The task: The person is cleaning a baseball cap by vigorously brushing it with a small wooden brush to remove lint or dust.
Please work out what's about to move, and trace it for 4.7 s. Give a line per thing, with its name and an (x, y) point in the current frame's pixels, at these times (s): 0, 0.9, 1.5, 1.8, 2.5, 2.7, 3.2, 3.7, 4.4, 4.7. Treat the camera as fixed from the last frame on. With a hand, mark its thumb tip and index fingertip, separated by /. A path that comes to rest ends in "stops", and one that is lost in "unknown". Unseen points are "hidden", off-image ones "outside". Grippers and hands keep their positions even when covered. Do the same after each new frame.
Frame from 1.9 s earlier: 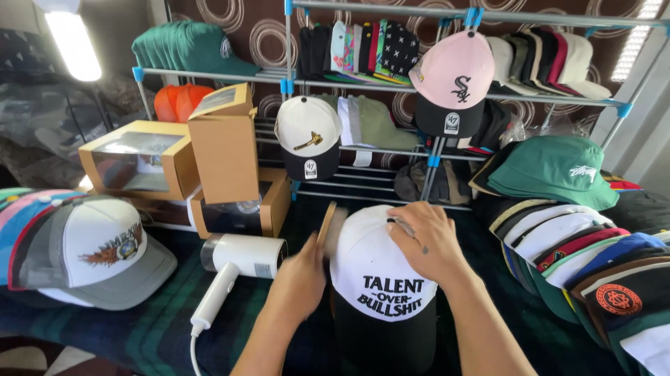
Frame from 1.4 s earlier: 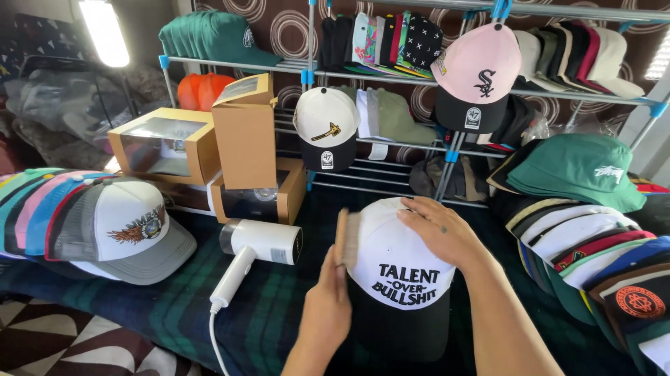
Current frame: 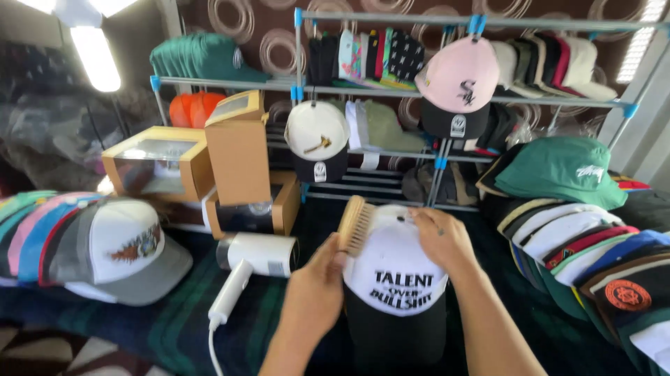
small wooden brush: (353, 232) (327, 214) (383, 200) (356, 192) (408, 205) (429, 206) (462, 235) (403, 262) (483, 295) (407, 302)
left hand: (329, 254)/(326, 239) (330, 236)/(332, 250) (399, 272)/(397, 256) (422, 265)/(421, 256) (383, 242)/(385, 231) (383, 245)/(386, 233) (388, 227)/(385, 223) (386, 212)/(388, 210) stops
right hand: (420, 212)/(413, 212) (407, 222)/(408, 228) (412, 206)/(402, 197) (388, 188)/(387, 193) (440, 197)/(429, 195) (459, 216)/(452, 214) (476, 272)/(468, 258) (435, 299)/(437, 282) (493, 324)/(495, 299) (442, 324)/(440, 299)

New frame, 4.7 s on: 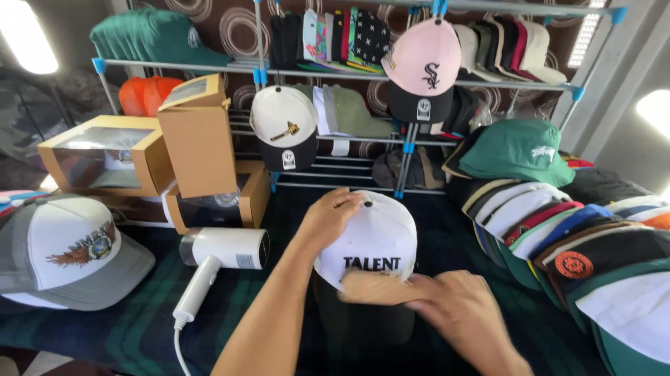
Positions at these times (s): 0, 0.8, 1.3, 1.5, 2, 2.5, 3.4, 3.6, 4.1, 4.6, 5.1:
small wooden brush: (382, 289) (403, 307) (391, 310) (457, 274) (435, 211) (442, 256) (437, 282) (438, 267) (435, 253) (428, 227) (434, 220)
left hand: (358, 198)/(362, 196) (358, 195)/(361, 194) (359, 198)/(364, 196) (357, 195)/(363, 193) (350, 198)/(361, 195) (350, 200)/(364, 197) (349, 200)/(364, 195) (347, 202)/(360, 196) (346, 202)/(362, 196) (365, 230)/(356, 209) (366, 232)/(357, 209)
right hand: (417, 308)/(414, 283) (444, 306)/(448, 286) (434, 315)/(434, 293) (466, 302)/(467, 284) (443, 243)/(445, 252) (437, 289)/(425, 304) (446, 317)/(451, 319) (450, 301)/(457, 301) (445, 275)/(439, 294) (442, 256)/(438, 245) (442, 247)/(430, 239)

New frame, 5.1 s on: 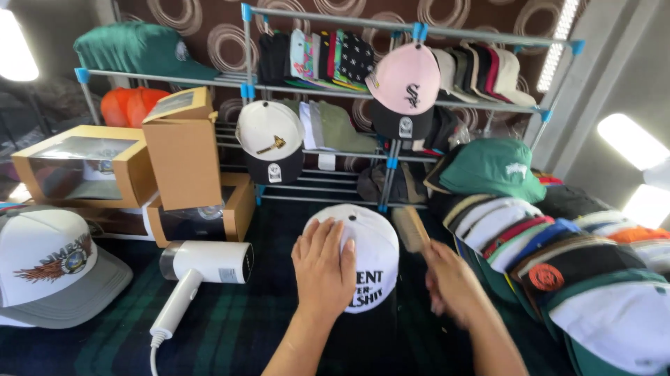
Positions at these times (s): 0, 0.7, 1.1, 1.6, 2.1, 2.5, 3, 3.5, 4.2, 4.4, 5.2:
small wooden brush: (416, 234) (405, 236) (404, 252) (343, 152) (348, 198) (342, 201) (309, 207) (362, 208) (362, 194) (331, 201) (327, 209)
left hand: (350, 245)/(342, 223) (350, 246)/(342, 224) (352, 242)/(344, 221) (343, 170)/(345, 172) (343, 186)/(338, 198) (336, 200)/(329, 198) (305, 217)/(312, 228) (342, 210)/(351, 196) (339, 192)/(341, 196) (317, 198)/(311, 214) (305, 232)/(303, 213)
right hand: (423, 260)/(413, 252) (410, 225)/(404, 221) (402, 239)/(395, 247) (344, 232)/(351, 194) (348, 264)/(348, 249) (351, 264)/(351, 248) (390, 239)/(404, 224) (381, 252)/(389, 234) (370, 260)/(391, 236) (366, 262)/(390, 239) (364, 239)/(371, 224)

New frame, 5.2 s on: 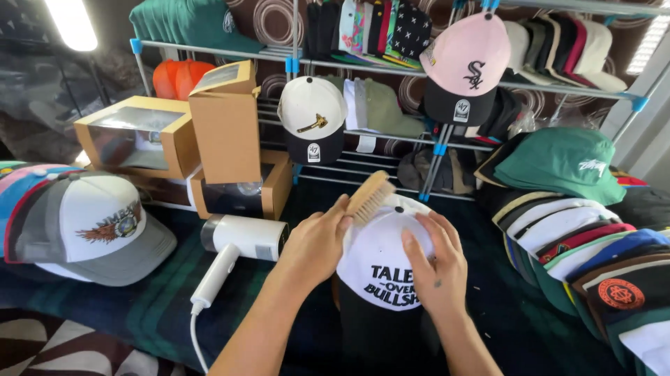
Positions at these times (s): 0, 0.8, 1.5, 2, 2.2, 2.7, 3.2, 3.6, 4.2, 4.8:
small wooden brush: (366, 200) (341, 232) (332, 221) (344, 212) (382, 177) (338, 217) (344, 213) (379, 189) (321, 276) (331, 244)
left hand: (341, 222)/(340, 201) (329, 269)/(321, 237) (312, 216)/(320, 220) (334, 205)/(335, 211) (345, 187)/(350, 190) (324, 218)/(320, 223) (328, 216)/(332, 216) (365, 197)/(366, 195) (319, 285)/(311, 264) (328, 280)/(317, 258)
right hand: (406, 237)/(413, 220) (413, 232)/(419, 214) (382, 266)/(401, 232) (374, 274)/(389, 240) stops

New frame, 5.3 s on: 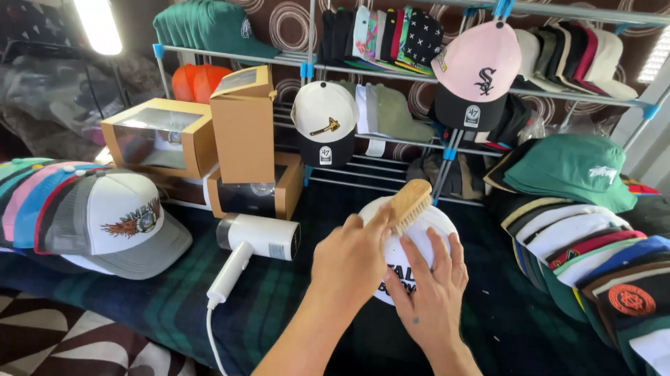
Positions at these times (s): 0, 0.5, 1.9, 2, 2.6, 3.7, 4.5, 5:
small wooden brush: (405, 208) (334, 223) (365, 192) (429, 198) (418, 198) (366, 233) (436, 199) (451, 219)
left hand: (372, 236)/(375, 207) (325, 258)/(324, 245) (325, 214)/(335, 213) (387, 185)/(387, 190) (366, 195)/(379, 187) (377, 283)/(360, 286) (422, 250)/(415, 232) (422, 250)/(415, 232)
right hand: (386, 272)/(404, 243) (386, 271)/(402, 242) (388, 272)/(405, 241) (389, 273)/(406, 242) (383, 273)/(400, 243) (379, 334)/(384, 278) (457, 208)/(450, 218) (445, 212)/(463, 227)

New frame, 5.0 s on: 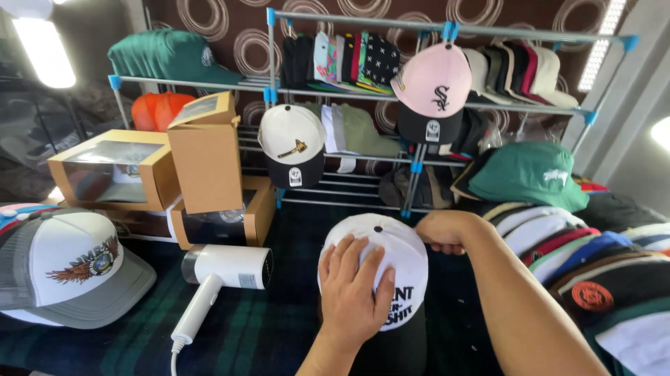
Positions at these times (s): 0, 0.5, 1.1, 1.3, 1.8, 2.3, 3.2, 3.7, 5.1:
small wooden brush: (419, 232) (408, 220) (369, 268) (438, 269) (435, 285) (352, 334) (449, 323) (409, 329) (438, 251)
left hand: (389, 269)/(382, 250) (386, 265)/(378, 249) (347, 231)/(361, 222) (347, 227)/(363, 223) (345, 218)/(360, 214) (351, 222)/(365, 219) (352, 220)/(365, 217) (352, 219)/(365, 215) (345, 223)/(354, 217)
right hand: (412, 225)/(430, 239) (430, 239)/(424, 245) (420, 296)/(417, 275) (448, 289)/(443, 290) (445, 319)/(446, 309) outside/(383, 369) (467, 361)/(461, 346) (443, 348)/(436, 328) (448, 267)/(449, 294)

